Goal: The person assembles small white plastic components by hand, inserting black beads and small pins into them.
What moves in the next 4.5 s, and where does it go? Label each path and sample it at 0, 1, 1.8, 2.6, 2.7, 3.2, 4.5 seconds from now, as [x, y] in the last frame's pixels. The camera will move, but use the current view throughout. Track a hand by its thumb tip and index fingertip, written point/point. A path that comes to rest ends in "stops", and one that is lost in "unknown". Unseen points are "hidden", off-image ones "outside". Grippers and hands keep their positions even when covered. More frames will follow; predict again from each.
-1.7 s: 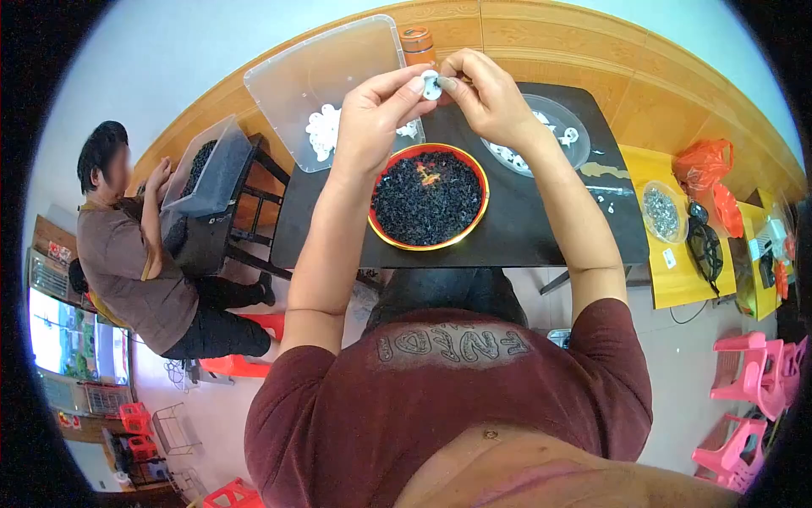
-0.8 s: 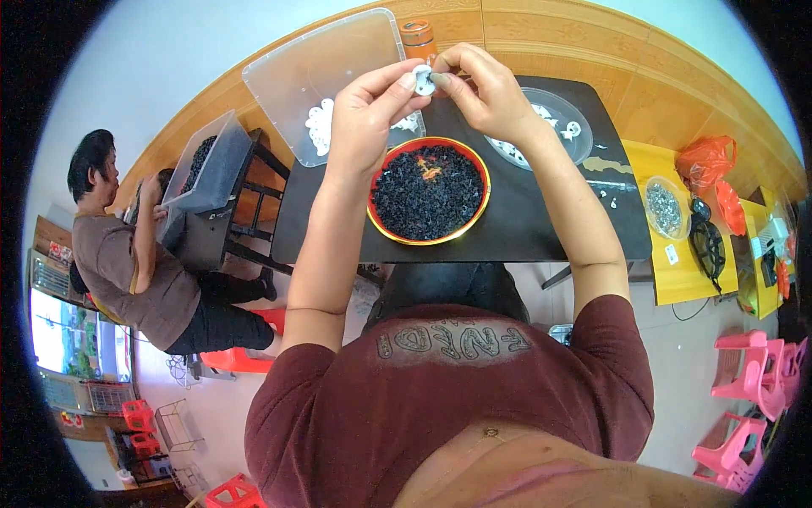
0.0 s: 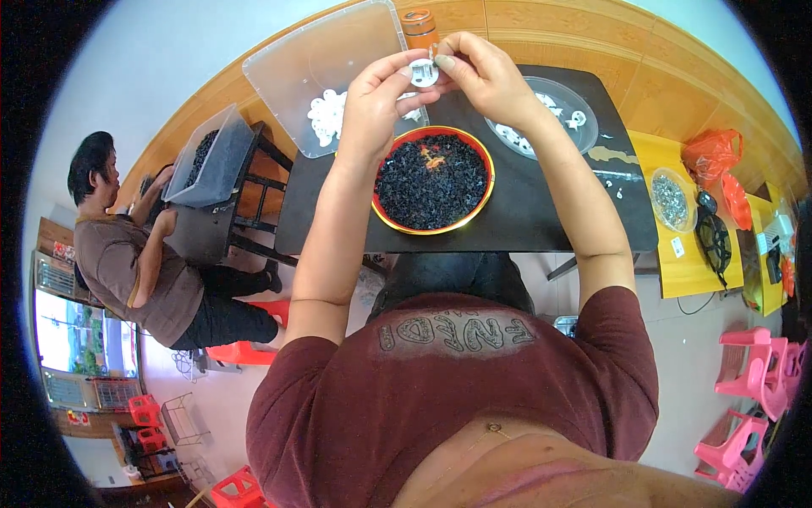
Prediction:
round white plastic component: [422, 74] [418, 68] [424, 69] [416, 79] [415, 80] [413, 88] [408, 86]
left hand: [407, 70]/[422, 54] [422, 74]/[422, 51] [419, 72]/[423, 51] [412, 82]/[416, 61] [408, 83]/[413, 62] [407, 89]/[411, 68] [399, 93]/[399, 70]
right hand: [439, 63]/[440, 61] [439, 64]/[440, 63] [443, 70]/[443, 61] [438, 77]/[436, 66] [434, 79]/[433, 69] [430, 87]/[426, 75] [426, 85]/[422, 74]

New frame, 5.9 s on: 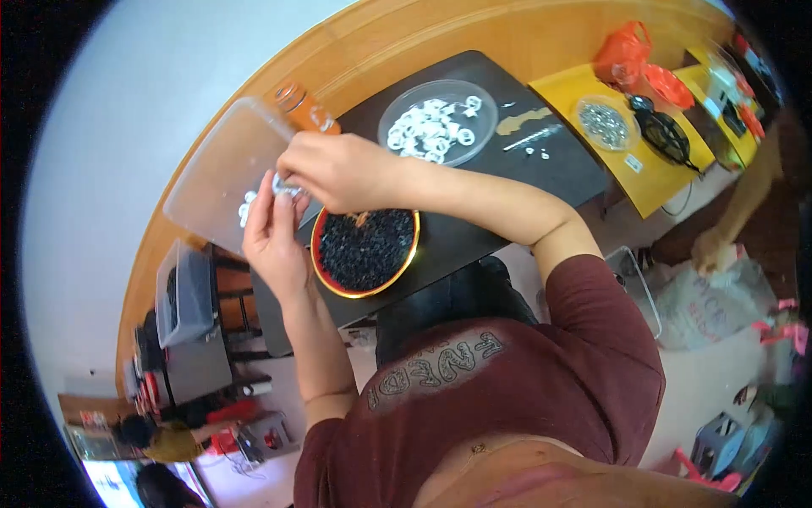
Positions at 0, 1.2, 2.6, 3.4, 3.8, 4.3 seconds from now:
round white plastic component: [285, 187] [320, 219] [309, 223] hidden hidden hidden
red and yellow bowl of black beads: [365, 245] [369, 235] [366, 234] [323, 252] stops
clear round dish of white parts: [438, 124] [438, 124] [438, 124] [386, 114] stops
left hand: [280, 196]/[269, 175] [312, 222]/[314, 211] [312, 247]/[309, 231] [284, 271]/[280, 256] [282, 272]/[275, 256] [278, 268]/[272, 257]
right hand: [295, 183]/[291, 176] [352, 203]/[352, 196] [379, 177]/[379, 172] [397, 161]/[389, 153] [397, 203]/[389, 186] [417, 238]/[412, 225]

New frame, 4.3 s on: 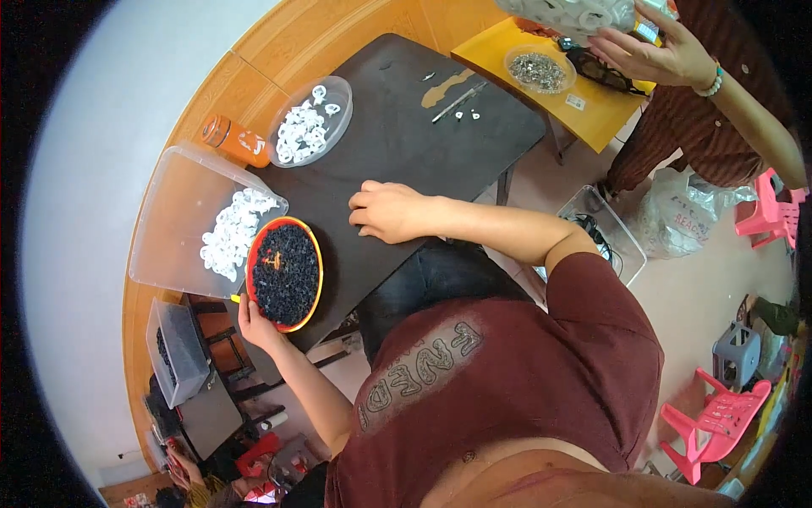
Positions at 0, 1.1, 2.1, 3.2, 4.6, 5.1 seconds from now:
yellow utility knife: [236, 298] [236, 298] [236, 298] [236, 298] [233, 321] [227, 268]
left hand: [250, 302]/[242, 293] [247, 301]/[242, 294] [249, 298]/[244, 291] [228, 296]/[212, 296] [242, 321]/[238, 311] [236, 263]/[234, 259]
right hand: [367, 236]/[359, 225] [462, 98]/[457, 90] [428, 130]/[429, 126] [349, 174]/[337, 162] [296, 211]/[287, 197] [305, 209]/[312, 200]

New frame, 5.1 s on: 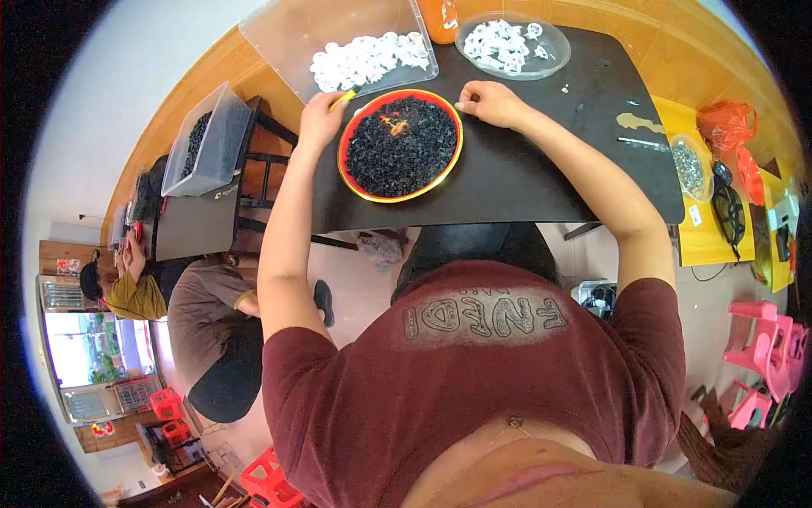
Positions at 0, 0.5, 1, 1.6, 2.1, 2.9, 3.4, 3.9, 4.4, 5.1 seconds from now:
round white plastic component: hidden hidden hidden hidden hidden [422, 67] [458, 77] [464, 73] [458, 77] [458, 78]
red and yellow bowl of black beads: [400, 146] [400, 146] [398, 147] [381, 142] stops
yellow utility knife: [345, 98] [365, 85] stops
left hand: [345, 101]/[344, 96] [384, 108]/[379, 99] [443, 150]/[450, 128] [403, 133]/[407, 117] [412, 82]/[396, 93] [412, 65]/[417, 71] [444, 75]/[456, 81] [446, 73]/[455, 66] [446, 80]/[450, 62] [446, 81]/[451, 61]
right hand: [458, 106]/[467, 104] [459, 108]/[467, 106] [457, 109]/[463, 106] [457, 114]/[465, 109] [460, 121]/[463, 116] [455, 109]/[458, 106] [473, 78]/[458, 82] [478, 80]/[467, 76] [468, 91]/[469, 72] [470, 93]/[468, 67]

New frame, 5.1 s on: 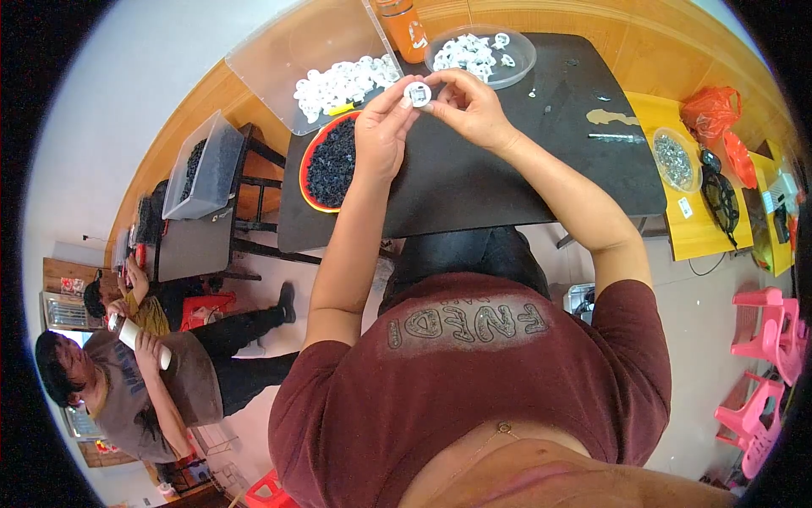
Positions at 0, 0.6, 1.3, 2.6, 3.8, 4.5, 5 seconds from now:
left hand: [406, 98]/[411, 79] [405, 99]/[409, 80] [411, 106]/[399, 80] [425, 123]/[417, 98] [440, 202]/[446, 185] [442, 188]/[446, 175] [486, 101]/[484, 90]
right hand: [431, 106]/[426, 82] [426, 108]/[426, 86] [428, 102]/[423, 98] [432, 90]/[425, 96] [430, 129]/[431, 126] [438, 154]/[434, 148] [625, 132]/[624, 121]

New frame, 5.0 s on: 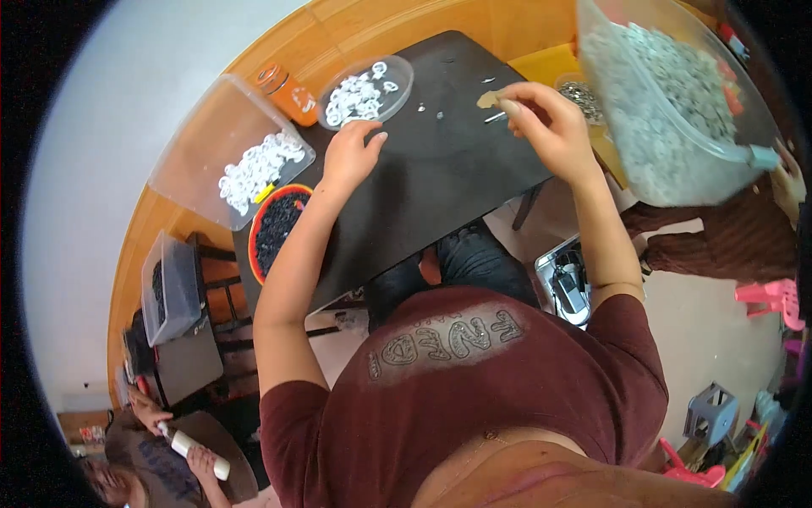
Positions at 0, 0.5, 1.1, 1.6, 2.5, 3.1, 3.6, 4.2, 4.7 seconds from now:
round white plastic component: hidden hidden hidden hidden [237, 245] [237, 245] [237, 245] [262, 256] [204, 218]
red and yellow bowl of black beads: [279, 230] [279, 230] [279, 230] [279, 230] [307, 237] [364, 214] [356, 217] stops
clear round dish of white parts: [365, 93] [369, 94] [368, 93] [389, 99] [374, 105] [374, 105] [374, 105] [396, 96] [390, 77]
clear rectangular bin with a few white parts: [232, 154] [232, 154] [232, 154] [233, 148] [229, 161] [233, 179] [238, 197] stops
left hand: [382, 137]/[378, 127] [282, 185]/[279, 181] [251, 228]/[246, 227] [232, 213]/[231, 226] [222, 222]/[216, 215] [212, 239]/[217, 237] [197, 247]/[195, 250] [286, 243]/[282, 244] [227, 198]/[226, 198]
right hand: [503, 110]/[500, 100] [405, 85]/[416, 93] [421, 83]/[420, 86] [443, 85]/[442, 90] [347, 196]/[348, 194] [401, 162]/[407, 156] [344, 166]/[343, 152] [433, 74]/[440, 60] [452, 57]/[451, 59]

